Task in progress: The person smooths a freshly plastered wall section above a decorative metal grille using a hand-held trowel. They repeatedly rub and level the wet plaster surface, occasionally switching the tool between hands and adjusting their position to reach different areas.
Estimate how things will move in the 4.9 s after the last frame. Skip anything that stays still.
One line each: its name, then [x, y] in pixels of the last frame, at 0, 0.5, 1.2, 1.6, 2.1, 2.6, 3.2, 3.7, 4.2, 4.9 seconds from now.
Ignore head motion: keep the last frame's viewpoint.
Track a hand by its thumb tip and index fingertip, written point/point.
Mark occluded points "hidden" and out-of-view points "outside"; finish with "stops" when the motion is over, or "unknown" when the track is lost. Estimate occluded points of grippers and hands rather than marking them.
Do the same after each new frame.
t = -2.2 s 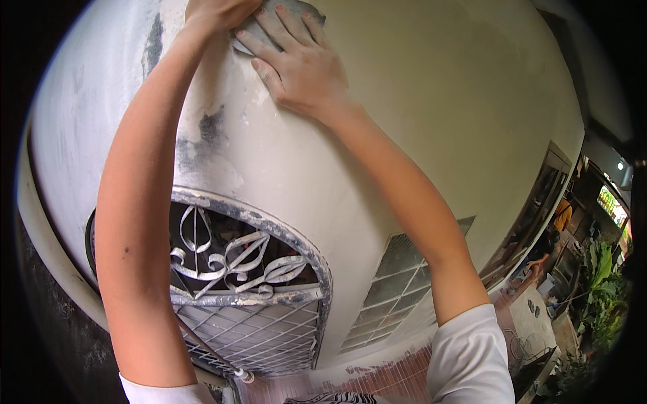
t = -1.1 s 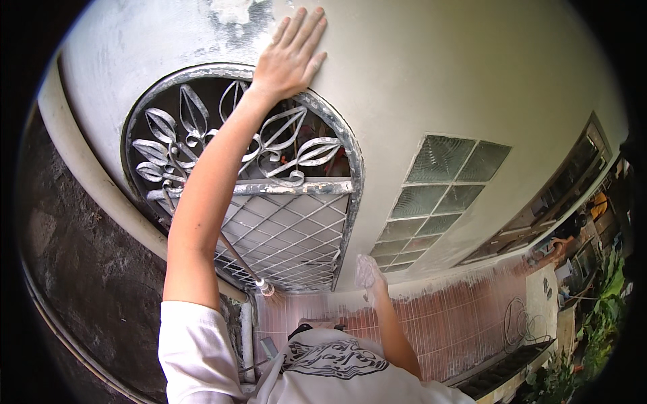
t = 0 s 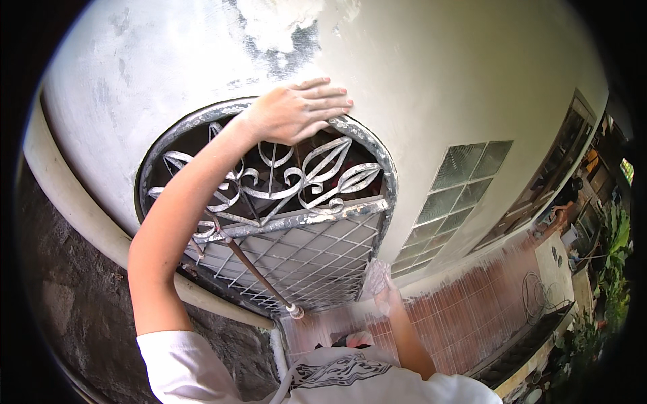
grey sandpaper sheet: [377, 277] [413, 132] [356, 41] [413, 147] [414, 290] [428, 305] [426, 300] [424, 299] [430, 295] [495, 103]
left hand: [324, 122]/[348, 103] [179, 83]/[194, 55] [137, 142]/[130, 115] [122, 173]/[109, 157] [299, 210]/[295, 187] [429, 97]/[449, 85] [458, 21]/outside [464, 81]/[479, 60] [435, 71]/[455, 53] outside
right hand: [386, 271]/[377, 263] [401, 154]/[403, 136] [346, 69]/[334, 42] [400, 163]/[395, 145] [422, 280]/[416, 279] [433, 296]/[426, 294] [432, 297]/[425, 292] [430, 295]/[422, 289] [436, 291]/[429, 287] [482, 113]/[483, 95]

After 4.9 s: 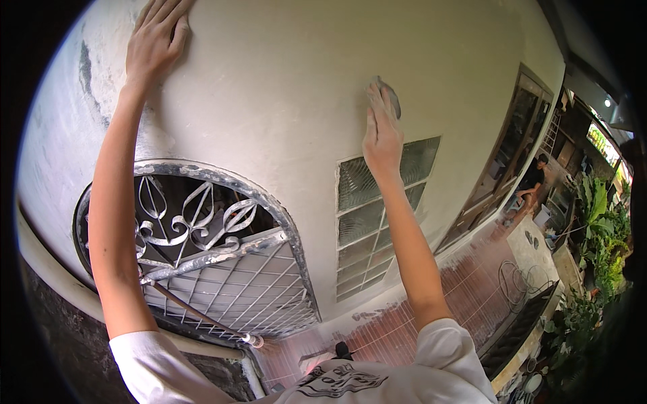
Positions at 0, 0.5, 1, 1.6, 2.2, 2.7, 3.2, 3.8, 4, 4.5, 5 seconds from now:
grey sandpaper sheet: [386, 98] [344, 70] [354, 67] [348, 71] [350, 70] [359, 78] [398, 110] [382, 87] [341, 73] [356, 61] [358, 59]
left hand: [176, 23]/outside [176, 24]/outside [175, 24]/outside [170, 27]/outside [170, 30]/outside [171, 24]/outside [169, 22]/outside [217, 95]/[208, 60] [248, 146]/[239, 114] [261, 163]/[252, 138] [257, 166]/[256, 143]
right hand: [370, 114]/[369, 92] [340, 83]/[342, 55] [339, 88]/[339, 56] [337, 87]/[343, 56] [332, 88]/[336, 58] [364, 80]/[361, 77] [414, 104]/[405, 95] [355, 110]/[371, 89] [320, 95]/[344, 64] [326, 82]/[349, 53] [329, 81]/[351, 55]

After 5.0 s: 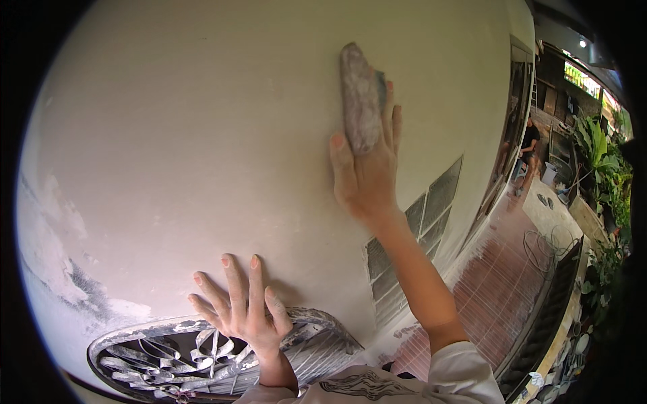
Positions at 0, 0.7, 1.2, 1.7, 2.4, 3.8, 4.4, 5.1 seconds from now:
grey sandpaper sheet: [362, 98] [322, 136] [360, 97] [328, 130] [339, 133] [417, 369] [405, 374] [425, 368]
left hand: [264, 288]/[251, 256] [268, 290]/[258, 257] [281, 273]/[276, 240] [300, 234]/[300, 199] [300, 231]/[275, 196] [328, 262]/[344, 230] [327, 288]/[338, 261] [279, 289]/[270, 259]
right hand: [327, 145]/[348, 91] [307, 160]/[313, 103] [315, 150]/[336, 94] [310, 161]/[327, 103] [324, 154]/[338, 101] [418, 372]/[410, 366] [412, 371]/[401, 369] [432, 364]/[422, 359]

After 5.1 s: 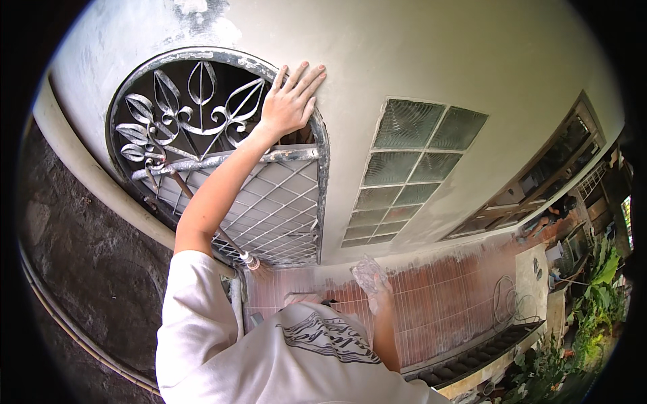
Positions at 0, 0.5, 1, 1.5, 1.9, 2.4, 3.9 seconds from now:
grey sandpaper sheet: [367, 275] [364, 266] [360, 207] [329, 92] [332, 102] [334, 110] [365, 87]
left hand: [312, 99]/[323, 74] [320, 119]/[325, 91] [314, 213]/[318, 203] [276, 230]/[280, 222] [294, 180]/[305, 168] [267, 56]/[281, 31] outside
right hand: [375, 274]/[369, 265] [368, 265]/[363, 255] [365, 210]/[361, 197] [321, 116]/[321, 92] [318, 124]/[324, 101] [321, 130]/[326, 108] [354, 104]/[359, 81]

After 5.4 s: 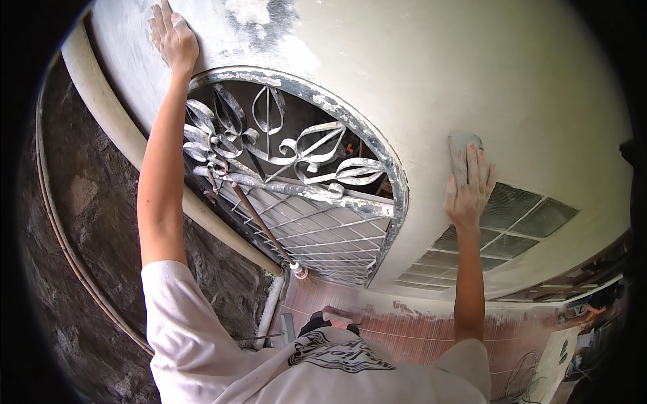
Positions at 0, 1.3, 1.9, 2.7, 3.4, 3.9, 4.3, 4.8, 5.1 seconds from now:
grey sandpaper sheet: [464, 155] [488, 159] [490, 170] [355, 132] [334, 101] [421, 158] [265, 78] [342, 65] [347, 73]
left hand: [179, 12]/outside [245, 5]/outside unknown
right hand: [451, 176]/[457, 151] [479, 183]/[481, 157] [482, 191]/[482, 164] [365, 138]/[355, 109] [352, 127]/[337, 96] [414, 174]/[416, 158] [287, 97]/[276, 75] [341, 81]/[353, 80] [345, 88]/[339, 50]

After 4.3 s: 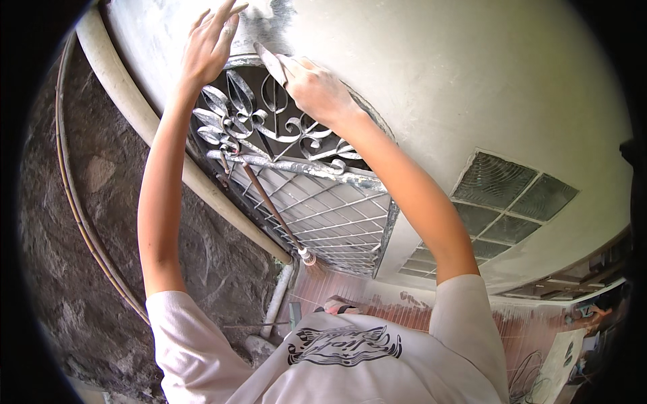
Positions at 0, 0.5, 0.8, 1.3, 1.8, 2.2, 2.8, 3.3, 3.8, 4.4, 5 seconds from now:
grey sandpaper sheet: [271, 64] [335, 50] [339, 56] [349, 47] [308, 45] [310, 56] [283, 49] [318, 77] [285, 74] [379, 129] [387, 144]
left hand: [234, 19]/outside [270, 41]/[278, 26] [314, 52]/[316, 37] [327, 43]/[317, 32] [309, 60]/[298, 31] [325, 67]/[325, 64] [249, 56]/[258, 52] [234, 38]/[242, 30] [245, 5]/[256, 1] outside outside
right hand: [290, 79]/[280, 61] [334, 63]/[346, 64] [337, 69]/[332, 38] [340, 49]/[343, 33] [318, 47]/[312, 28] [313, 55]/[303, 41] [303, 46]/[290, 45] [332, 81]/[326, 73] [296, 86]/[299, 74] [391, 144]/[384, 116] [389, 160]/[392, 145]

